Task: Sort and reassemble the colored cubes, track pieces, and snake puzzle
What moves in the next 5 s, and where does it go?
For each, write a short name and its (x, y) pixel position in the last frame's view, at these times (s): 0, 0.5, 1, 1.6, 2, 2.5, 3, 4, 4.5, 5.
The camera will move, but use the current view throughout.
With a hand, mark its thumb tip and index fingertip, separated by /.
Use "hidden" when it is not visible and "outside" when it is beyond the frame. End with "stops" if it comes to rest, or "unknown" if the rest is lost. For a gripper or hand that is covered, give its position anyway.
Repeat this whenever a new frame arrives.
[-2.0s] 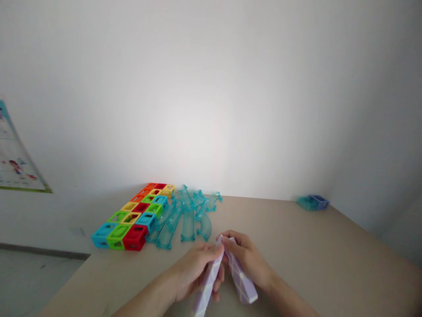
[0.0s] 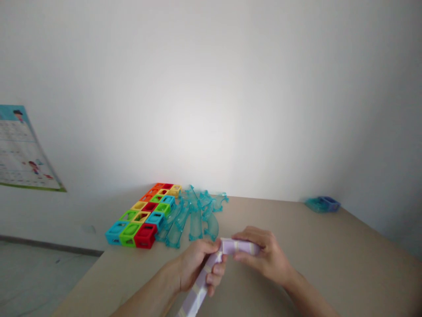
purple and white snake puzzle: (191, 304) (204, 301) (211, 303) (218, 303) (212, 298) (245, 288) (280, 288) (291, 249) (295, 244) (293, 245)
left hand: (221, 239)/(225, 258) (226, 251)/(234, 265) (233, 251)/(241, 263) (239, 257)/(239, 259) (230, 238)/(233, 256) (232, 239)/(228, 252) (227, 237)/(225, 241) (227, 234)/(229, 246) (226, 234)/(230, 249) (223, 232)/(231, 249)
right hand: (235, 255)/(232, 240) (233, 237)/(237, 238) (237, 232)/(236, 240) (238, 224)/(242, 240) (230, 230)/(229, 248) (235, 229)/(236, 255) (229, 239)/(226, 238) (236, 230)/(235, 247) (235, 233)/(235, 250) (234, 233)/(235, 251)

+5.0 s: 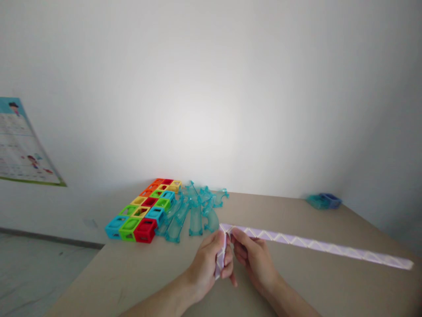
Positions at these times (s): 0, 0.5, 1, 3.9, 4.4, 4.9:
purple and white snake puzzle: (295, 241) (285, 229) (270, 207) (253, 239) (253, 237) (258, 239)
left hand: (224, 228)/(231, 244) (221, 232)/(231, 254) (229, 243)/(240, 275) unknown
right hand: (234, 228)/(235, 247) (246, 231)/(233, 236) (244, 239)/(238, 248) (244, 230)/(245, 222) (244, 229)/(244, 222) (252, 239)/(248, 225)

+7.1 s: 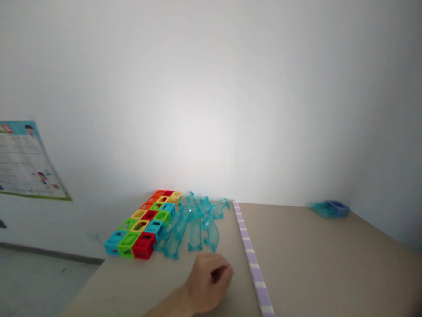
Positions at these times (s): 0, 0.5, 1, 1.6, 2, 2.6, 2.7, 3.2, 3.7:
purple and white snake puzzle: (246, 238) (246, 238) (242, 243) (233, 238) (203, 221) (212, 253) (200, 273) (136, 284) (133, 281)
left hand: (233, 267)/(232, 282) (237, 298)/(248, 283) (229, 273)/(236, 274) (233, 280)/(237, 254) (206, 238)/(211, 223) (216, 254)/(217, 257) (206, 272)/(206, 278) (126, 285)/(137, 276) (144, 248)/(136, 223)

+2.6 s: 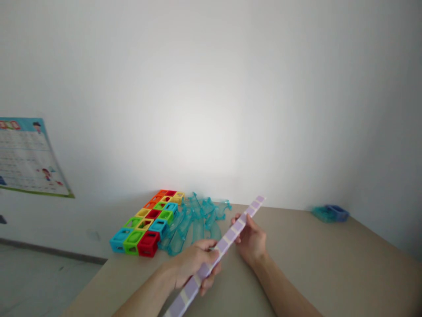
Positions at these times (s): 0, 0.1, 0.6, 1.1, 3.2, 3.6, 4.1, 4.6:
purple and white snake puzzle: (218, 251) (206, 270) (143, 279) (140, 276) (142, 271) (144, 267) (154, 263) (154, 263)
slab of multicolored cubes: (151, 217) (151, 217) (151, 217) (151, 217) (152, 216) (148, 214) (132, 212) (262, 258)
red cube: (170, 194) (170, 194) (170, 194) (170, 194) (166, 190) (164, 183) (156, 176) (250, 207)
red cube: (148, 244) (148, 244) (148, 244) (148, 244) (156, 244) (152, 243) (135, 247) hidden
red cube: (153, 214) (153, 214) (153, 214) (153, 214) (155, 211) (151, 209) (135, 206) (265, 269)
yellow cube: (179, 197) (179, 197) (179, 197) (179, 197) (175, 195) (174, 188) (168, 180) (265, 214)
left hand: (222, 252)/(222, 256) (212, 269)/(211, 275) (133, 281)/(143, 272) (149, 246)/(141, 221) (151, 202)/(162, 210) (147, 201)/(158, 208) (133, 201)/(146, 210) (237, 236)/(243, 226)
right hand: (247, 215)/(237, 218) (261, 215)/(250, 218) (219, 300)/(213, 289) (215, 294)/(211, 285) (207, 285)/(205, 273) (209, 279)/(208, 271) (212, 260)/(209, 246) (268, 235)/(266, 224)

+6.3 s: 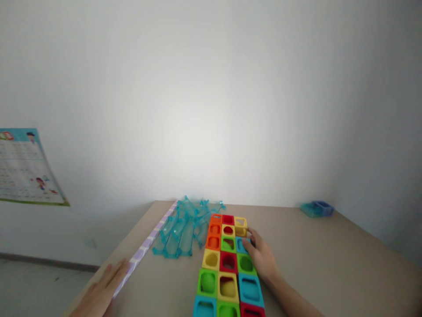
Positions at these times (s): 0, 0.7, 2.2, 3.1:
yellow cube: (241, 225) (239, 224) hidden (227, 228)
right hand: (245, 237)/(244, 228) (243, 233)/(241, 229) (232, 213)/(230, 212) (233, 214)/(231, 214)

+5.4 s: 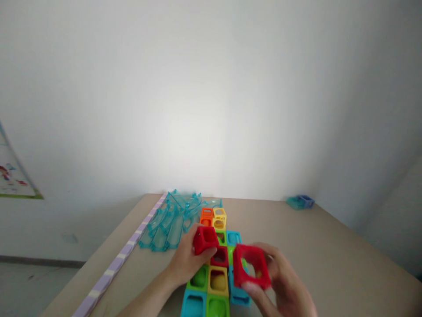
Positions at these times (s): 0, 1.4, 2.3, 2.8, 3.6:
red cube: (206, 240) (200, 243) (199, 248) (194, 235) (201, 240)
red cube: (251, 266) (221, 244) (221, 250) (212, 231) (219, 236)
left hand: (215, 248)/(209, 237) (209, 255)/(203, 235) (209, 249)/(206, 236) (202, 230)/(197, 228) (210, 240)/(204, 232)
right hand: (246, 283)/(257, 285) (220, 253)/(222, 234) (222, 256)/(220, 237) (217, 276)/(222, 277) (239, 275)/(230, 273)

